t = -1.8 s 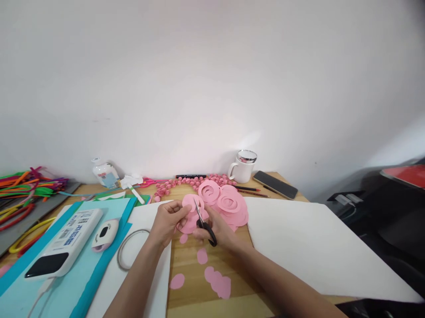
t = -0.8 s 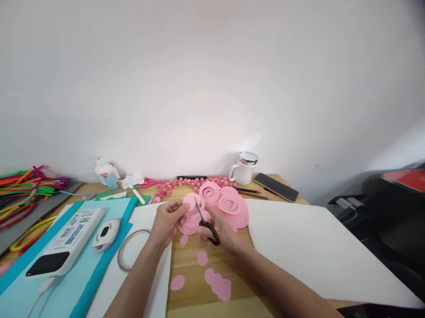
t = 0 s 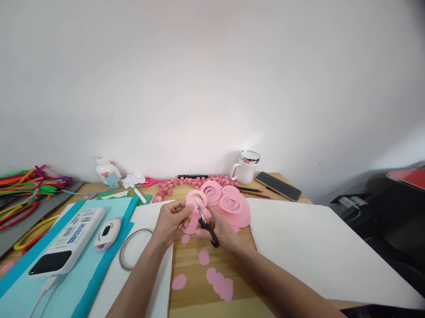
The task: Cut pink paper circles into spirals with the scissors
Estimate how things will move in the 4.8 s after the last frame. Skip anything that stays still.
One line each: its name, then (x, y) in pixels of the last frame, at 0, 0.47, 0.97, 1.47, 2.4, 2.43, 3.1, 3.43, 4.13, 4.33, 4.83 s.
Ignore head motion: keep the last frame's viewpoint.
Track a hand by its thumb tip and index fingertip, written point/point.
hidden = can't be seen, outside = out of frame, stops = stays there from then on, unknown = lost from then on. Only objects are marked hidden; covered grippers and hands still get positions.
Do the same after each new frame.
black-handled scissors: (205, 224) (205, 223) (205, 224) (205, 224) (204, 223) (204, 223) (245, 199) (231, 197) (220, 205) stops
pink paper spiral: (195, 203) (194, 204) (193, 206) (195, 204) (195, 209) (195, 208) (236, 188) (228, 196) stops
pink paper circle: hidden hidden hidden hidden hidden hidden (190, 218) (194, 219) (192, 218) (192, 218) (192, 195)
left hand: (197, 205)/(192, 211) (196, 204)/(190, 211) (191, 200)/(187, 209) (197, 206)/(192, 213) (196, 206)/(191, 213) (196, 205)/(190, 213) (208, 268)/(208, 262) (197, 231)/(194, 225) (189, 225)/(190, 234) (187, 228)/(190, 234) (188, 203)/(187, 207)
right hand: (192, 236)/(195, 206) (193, 234)/(195, 210) (192, 235)/(194, 212) (192, 238)/(194, 209) (194, 230)/(193, 222) (194, 229)/(193, 223) (232, 192)/(235, 190) (220, 195)/(226, 191) (209, 203)/(211, 202) (209, 203)/(212, 201) (209, 202)/(213, 197)

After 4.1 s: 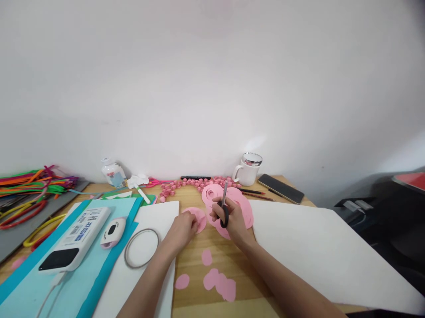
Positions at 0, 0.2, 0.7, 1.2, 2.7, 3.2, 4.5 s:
black-handled scissors: (224, 206) (224, 206) (225, 204) (223, 205) (212, 220) stops
pink paper circle: (196, 218) (195, 219) (196, 195) (203, 198) (192, 197) stops
left hand: (192, 226)/(194, 235) (191, 228)/(194, 235) (192, 204)/(191, 207) (204, 207)/(203, 222) (201, 208)/(196, 226) stops
right hand: (212, 204)/(215, 202) (212, 204)/(216, 202) (212, 203)/(216, 198) (210, 208)/(214, 200) (199, 233)/(205, 220) (198, 228)/(205, 223) (197, 230)/(205, 224)

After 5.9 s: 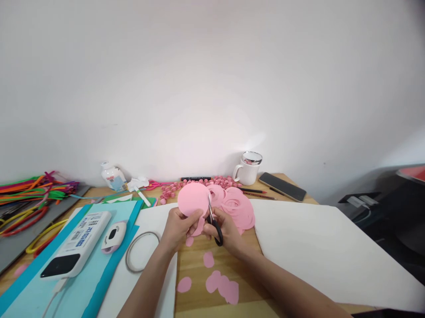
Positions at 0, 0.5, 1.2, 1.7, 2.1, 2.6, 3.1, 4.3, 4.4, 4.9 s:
left hand: (203, 211)/(194, 229) (202, 208)/(194, 227) (204, 210)/(194, 228) (200, 206)/(192, 220) (201, 207)/(193, 224) (202, 208)/(192, 224) (200, 208)/(191, 222) (200, 209)/(188, 224) (200, 209)/(189, 223) (198, 207)/(189, 219)
right hand: (200, 228)/(206, 221) (198, 230)/(204, 223) (200, 227)/(207, 219) (201, 225)/(207, 221) (199, 229)/(205, 220) (200, 225)/(207, 208) stops

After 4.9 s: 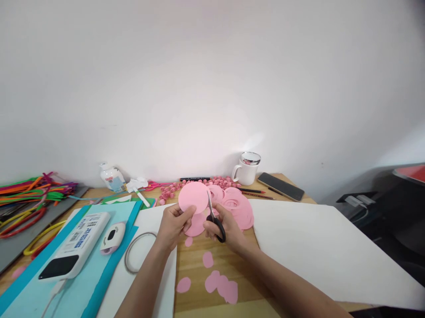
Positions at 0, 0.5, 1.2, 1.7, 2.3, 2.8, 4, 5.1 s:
left hand: (198, 207)/(189, 220) (197, 208)/(184, 225) (199, 211)/(188, 223) (197, 207)/(186, 220) (200, 209)/(191, 221) (198, 208)/(191, 218) (200, 211)/(189, 224) (196, 203)/(194, 208)

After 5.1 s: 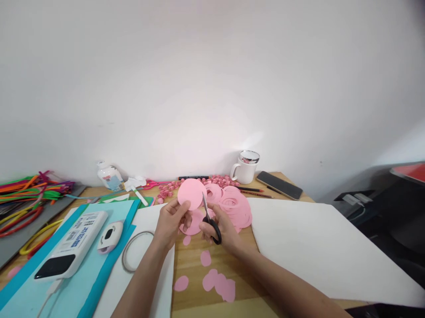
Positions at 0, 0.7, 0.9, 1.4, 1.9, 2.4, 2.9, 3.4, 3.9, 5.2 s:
left hand: (194, 203)/(192, 207) (198, 209)/(187, 220) (198, 208)/(189, 218) (195, 206)/(187, 217) (195, 204)/(192, 211) (200, 208)/(196, 218) (198, 207)/(193, 216) (198, 206)/(190, 219) (200, 209)/(190, 222) (198, 208)/(187, 221)

